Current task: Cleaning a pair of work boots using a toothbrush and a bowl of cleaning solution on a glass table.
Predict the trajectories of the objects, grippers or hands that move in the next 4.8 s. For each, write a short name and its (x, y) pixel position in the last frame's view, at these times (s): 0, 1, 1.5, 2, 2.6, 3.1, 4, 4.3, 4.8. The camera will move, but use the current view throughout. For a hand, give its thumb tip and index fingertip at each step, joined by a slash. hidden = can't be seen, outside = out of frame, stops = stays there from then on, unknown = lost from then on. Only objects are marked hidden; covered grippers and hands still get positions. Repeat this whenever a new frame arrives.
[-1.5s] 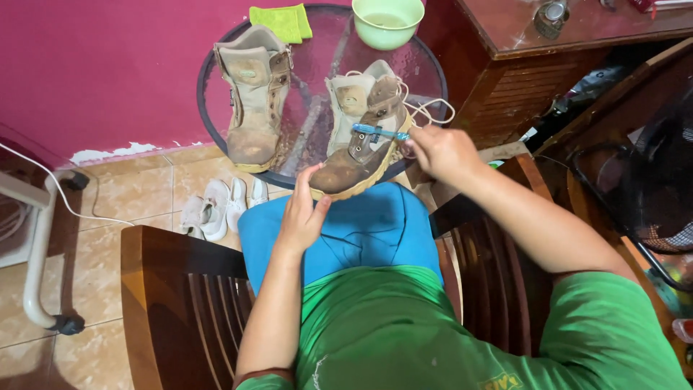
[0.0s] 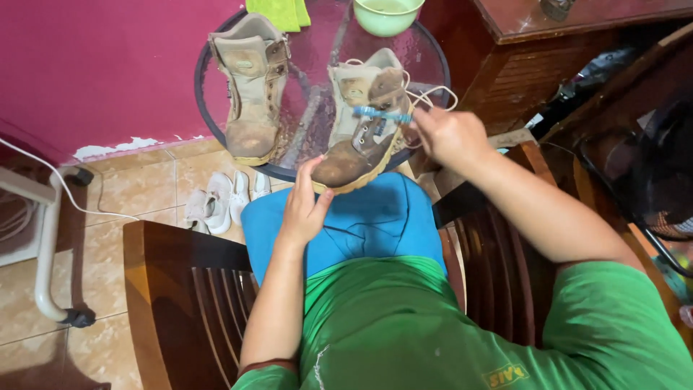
blue toothbrush: (386, 115) (382, 126) (377, 154) (387, 128) (391, 122) (374, 158) (386, 138) (391, 139) (395, 117)
right hand: (414, 128)/(417, 119) (411, 142)/(416, 134) (407, 160)/(404, 148) (416, 141)/(416, 130) (418, 135)/(414, 125) (403, 162)/(398, 156) (415, 149)/(412, 138) (421, 145)/(416, 135) (424, 128)/(420, 117)

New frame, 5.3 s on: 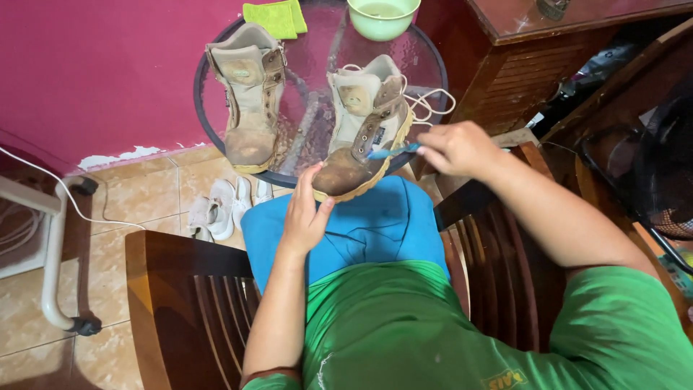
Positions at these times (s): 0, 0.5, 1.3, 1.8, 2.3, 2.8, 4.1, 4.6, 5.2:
blue toothbrush: (396, 152) (389, 160) (426, 121) (404, 141) (427, 62) outside outside (367, 78) (370, 79)
brown work boot: (363, 132) (364, 129) (362, 129) (361, 129) (360, 117) (355, 119) (352, 119) (352, 120) (350, 124)
left hand: (331, 196)/(321, 167) (327, 193)/(317, 164) (325, 192)/(315, 161) (326, 193)/(315, 163) (328, 187)/(315, 156) (323, 191)/(312, 158) (309, 177)/(306, 157) (313, 184)/(306, 160) (310, 192)/(304, 167)
right hand: (421, 153)/(417, 145) (413, 159)/(408, 153) (447, 124)/(441, 116) (427, 140)/(422, 130) (449, 78)/(439, 76) outside outside/(435, 9) (398, 86)/(392, 79) (398, 90)/(388, 80)

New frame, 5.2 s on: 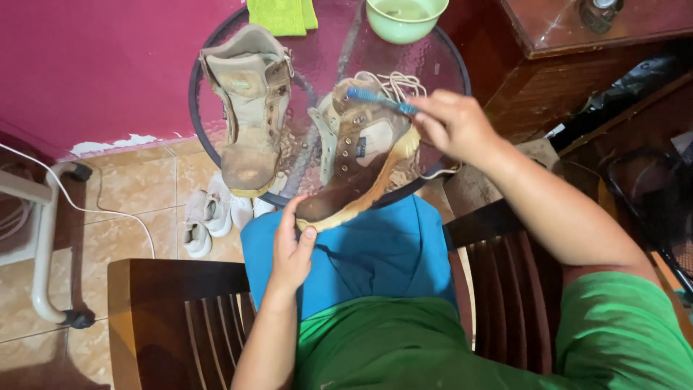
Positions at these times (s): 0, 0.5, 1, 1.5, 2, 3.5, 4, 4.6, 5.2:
blue toothbrush: (384, 101) (375, 96) (380, 92) (378, 136) (390, 133) (425, 119) (426, 123) (407, 127) (402, 115)
brown work boot: (360, 152) (358, 150) (358, 152) (357, 154) (363, 159) (370, 161) stops
left hand: (310, 228)/(306, 196) (313, 226)/(307, 193) (317, 226)/(308, 192) (318, 230)/(308, 195) (324, 233)/(312, 199) (314, 231)/(311, 196) (310, 227)/(311, 192) (338, 222)/(319, 196) (336, 222)/(320, 200)
right hand: (416, 115)/(406, 104) (408, 108)/(396, 97) (413, 105)/(400, 94) (428, 151)/(413, 136) (433, 140)/(423, 127) (453, 123)/(449, 114) (449, 133)/(442, 120) (433, 138)/(426, 126) (436, 131)/(429, 118)

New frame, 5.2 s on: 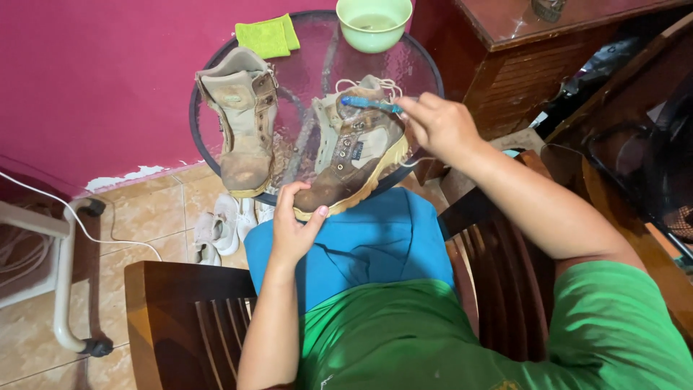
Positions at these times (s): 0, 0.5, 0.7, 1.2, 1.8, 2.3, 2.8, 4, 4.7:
blue toothbrush: (374, 104) (370, 98) (364, 113) (396, 111) (393, 126) (402, 110) (382, 131) (402, 115) (398, 116)
right hand: (406, 115)/(398, 104) (408, 105)/(400, 96) (404, 120)/(395, 108) (425, 115)/(418, 106) (416, 131)/(408, 120) (424, 119)/(420, 109) (409, 131)/(403, 122) (427, 114)/(420, 106) (420, 120)/(411, 110)

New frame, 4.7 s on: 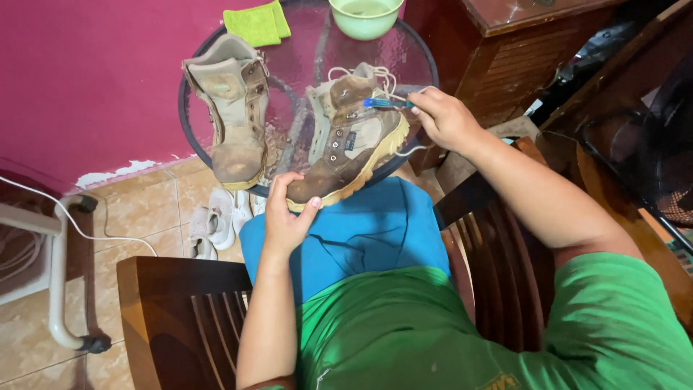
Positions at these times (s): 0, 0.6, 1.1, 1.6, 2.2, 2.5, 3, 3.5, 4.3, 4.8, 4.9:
blue toothbrush: (390, 104) (385, 108) (394, 110) (396, 97) (384, 85) (391, 82) (386, 93) (381, 96) (381, 97) (391, 95) (393, 92)

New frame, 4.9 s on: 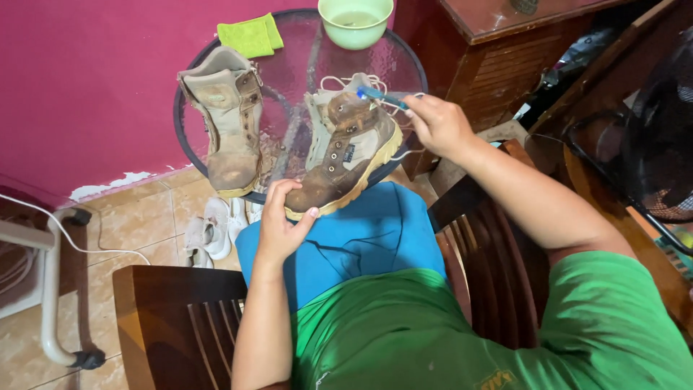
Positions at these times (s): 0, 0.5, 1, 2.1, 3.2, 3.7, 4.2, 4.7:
blue toothbrush: (384, 97) (380, 100) (374, 109) (375, 124) (366, 122) (380, 114) (392, 110) (393, 110)
right hand: (406, 112)/(401, 101) (402, 113)/(395, 102) (397, 117)/(388, 107) (400, 126)/(390, 116) (397, 124)/(390, 111) (408, 115)/(400, 104) (418, 110)/(410, 102) (413, 111)/(404, 101)

